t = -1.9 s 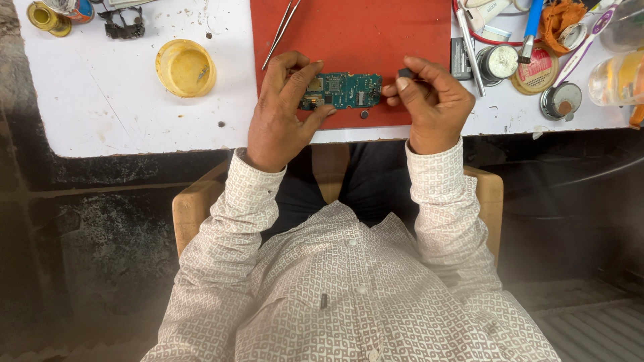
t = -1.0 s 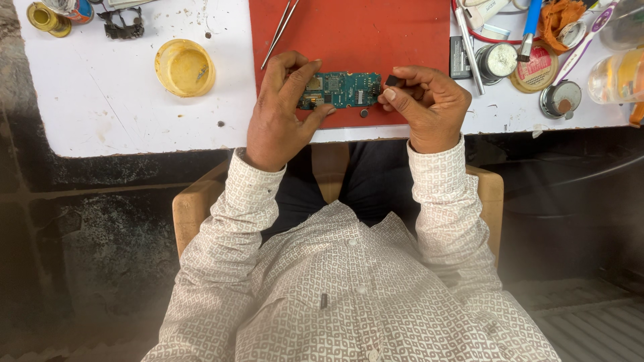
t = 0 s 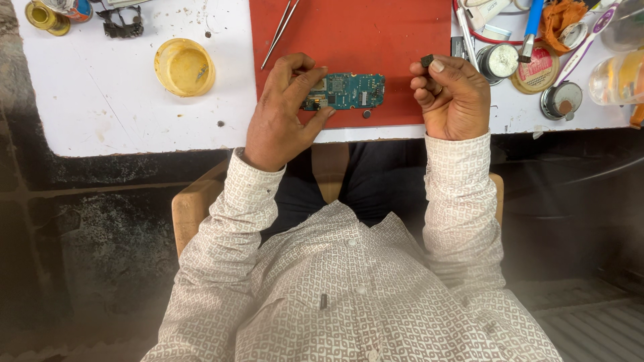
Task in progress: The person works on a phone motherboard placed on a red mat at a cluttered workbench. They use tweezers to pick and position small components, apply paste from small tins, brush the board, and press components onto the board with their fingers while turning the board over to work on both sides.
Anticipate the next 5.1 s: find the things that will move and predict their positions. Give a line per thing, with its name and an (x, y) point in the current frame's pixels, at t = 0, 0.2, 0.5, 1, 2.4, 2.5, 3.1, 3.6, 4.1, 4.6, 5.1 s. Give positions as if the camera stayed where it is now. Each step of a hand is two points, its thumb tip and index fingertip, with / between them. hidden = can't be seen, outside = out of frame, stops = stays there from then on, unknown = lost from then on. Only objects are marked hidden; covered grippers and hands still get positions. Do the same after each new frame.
small black chip: (427, 61) (428, 61) (430, 60) (431, 59) (421, 63) (420, 64) (435, 59) (401, 75) (386, 85) (365, 83) (354, 85)
left hand: (330, 113)/(324, 70) (332, 113)/(326, 70) (332, 112)/(327, 71) (332, 112)/(326, 71) (334, 112)/(328, 65) (334, 112)/(328, 66) (334, 113)/(329, 67) (336, 113)/(330, 67) (339, 112)/(334, 69) (343, 111)/(339, 70) (346, 114)/(343, 68)
right hand: (439, 64)/(434, 60) (440, 63)/(435, 61) (445, 62)/(438, 61) (448, 61)/(438, 60) (426, 69)/(430, 61) (429, 69)/(431, 63) (452, 60)/(444, 62) (405, 79)/(411, 72) (384, 90)/(387, 73) (367, 91)/(371, 75) (354, 98)/(359, 75)

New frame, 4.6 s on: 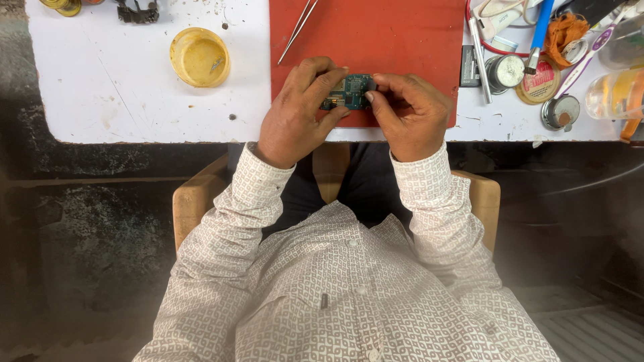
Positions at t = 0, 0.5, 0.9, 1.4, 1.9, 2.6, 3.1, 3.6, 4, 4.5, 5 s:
small black chip: (370, 85) (359, 88) stops
curved metal tweezers: (299, 25) (299, 25) (299, 25) (299, 25) (299, 25) (299, 25) (299, 25) (299, 25) (289, 29) (322, 29) (466, 103)
left hand: (347, 113)/(345, 72) (349, 115)/(348, 71) (349, 116)/(348, 71) (348, 115)/(348, 70) (346, 115)/(346, 70) (345, 112)/(344, 72) (248, 177)/(234, 163) (206, 278)/(162, 258) (206, 270)/(167, 248) (237, 211)/(211, 181) (284, 113)/(263, 74)
right hand: (371, 94)/(375, 78) (357, 100)/(363, 78) (362, 99)/(365, 84) (360, 93)/(366, 86) (362, 90)/(368, 88) (439, 172)/(445, 166) unknown

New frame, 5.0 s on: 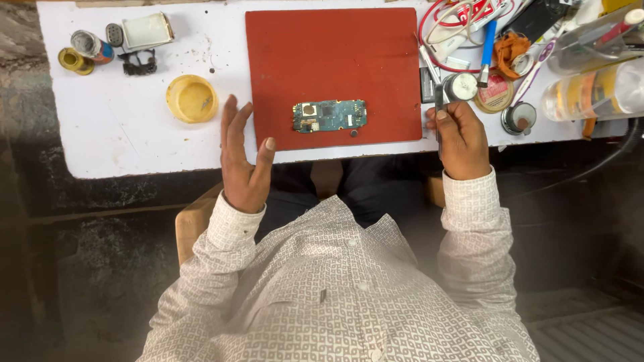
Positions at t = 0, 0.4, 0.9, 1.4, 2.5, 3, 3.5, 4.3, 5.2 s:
small black chip: (327, 111) (327, 111) (327, 111) (327, 111) (338, 116) (341, 119) (342, 120) (341, 119) (357, 113)
curved metal tweezers: (439, 116) (445, 136) (469, 128) (400, 127) (363, 124) (365, 126) (367, 126) (366, 125) (388, 117)
left hand: (271, 139)/(250, 107) (278, 155)/(255, 111) (285, 161)/(270, 121) (317, 151)/(315, 121) (325, 151)/(322, 115) stops
right hand: (442, 114)/(435, 119) (448, 129)/(437, 132) (476, 126)/(468, 128) (408, 134)/(406, 120) (351, 129)/(356, 124) (355, 128)/(360, 126) (356, 131)/(362, 127) (355, 129)/(360, 126) (373, 124)/(383, 118)

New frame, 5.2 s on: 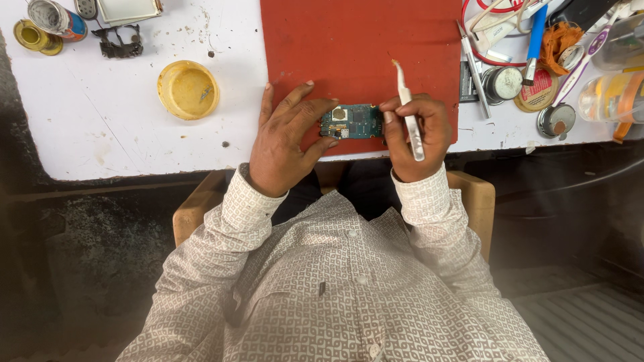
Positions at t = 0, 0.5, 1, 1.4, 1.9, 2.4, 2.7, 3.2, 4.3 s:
small black chip: (381, 111) (372, 120) (356, 114) (358, 114) (366, 109) (372, 107) (377, 107) (390, 108) (384, 108)
curved metal tweezers: (409, 110) (393, 118) (375, 107) (377, 107) (388, 105) (396, 104) (404, 105) (420, 107) (414, 106)
left hand: (335, 143)/(335, 104) (333, 142)/(334, 109) (332, 141)/(332, 100) (332, 141)/(333, 100) (333, 141)/(331, 106) (334, 141)/(334, 106) (333, 140)/(335, 110) (334, 141)/(339, 110) (344, 115)/(340, 108)
right hand: (388, 114)/(401, 109) (376, 125)/(389, 118) (362, 117)/(370, 110) (364, 119)/(376, 111) (372, 113)/(386, 106) (378, 111)/(394, 106) (384, 111)/(402, 106) (393, 112)/(419, 107) (391, 113)/(413, 106)

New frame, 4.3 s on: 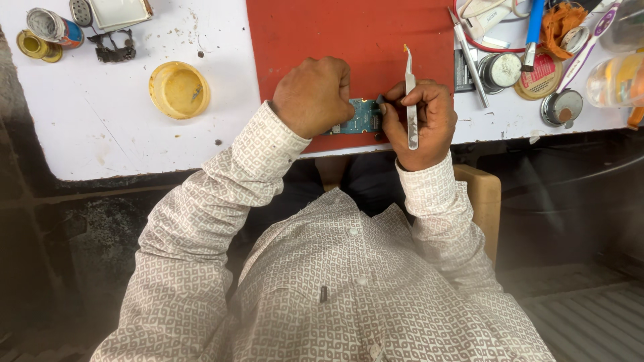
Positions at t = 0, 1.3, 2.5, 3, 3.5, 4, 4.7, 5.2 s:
small black chip: (380, 101) (381, 101) (380, 105) (369, 111) (359, 114) stops
curved metal tweezers: (411, 98) (410, 100) (410, 103) (392, 109) (377, 114) (373, 111) (388, 150) (383, 146)
left hand: (341, 110)/(337, 103) (330, 122)/(315, 98) (326, 140)/(315, 101) (327, 139)/(317, 100) stops
right hand: (388, 106)/(409, 97) (386, 108)/(408, 100) (384, 110)/(408, 105) (372, 114)/(390, 113) (362, 119)/(377, 117) (362, 116)/(372, 114) (369, 147)/(368, 146) (372, 140)/(365, 140)

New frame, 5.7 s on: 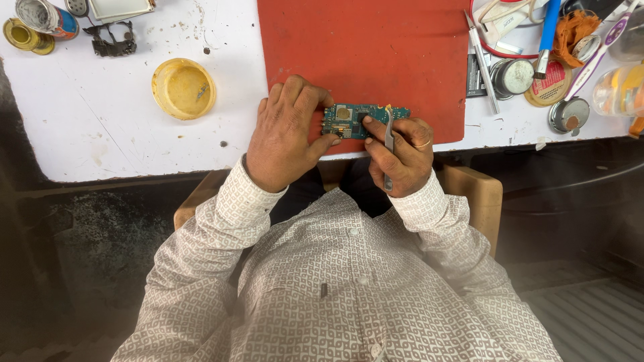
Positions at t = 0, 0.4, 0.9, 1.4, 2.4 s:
green phone motherboard: (364, 122) (364, 122) (364, 121) (364, 119) (359, 106)
curved metal tweezers: (388, 146) (388, 145) (390, 145) (426, 139) (428, 116)
right hand: (378, 139)/(370, 139) (377, 138)/(369, 139) (377, 138)/(370, 139) (399, 133)/(402, 131) (390, 118)/(408, 110)

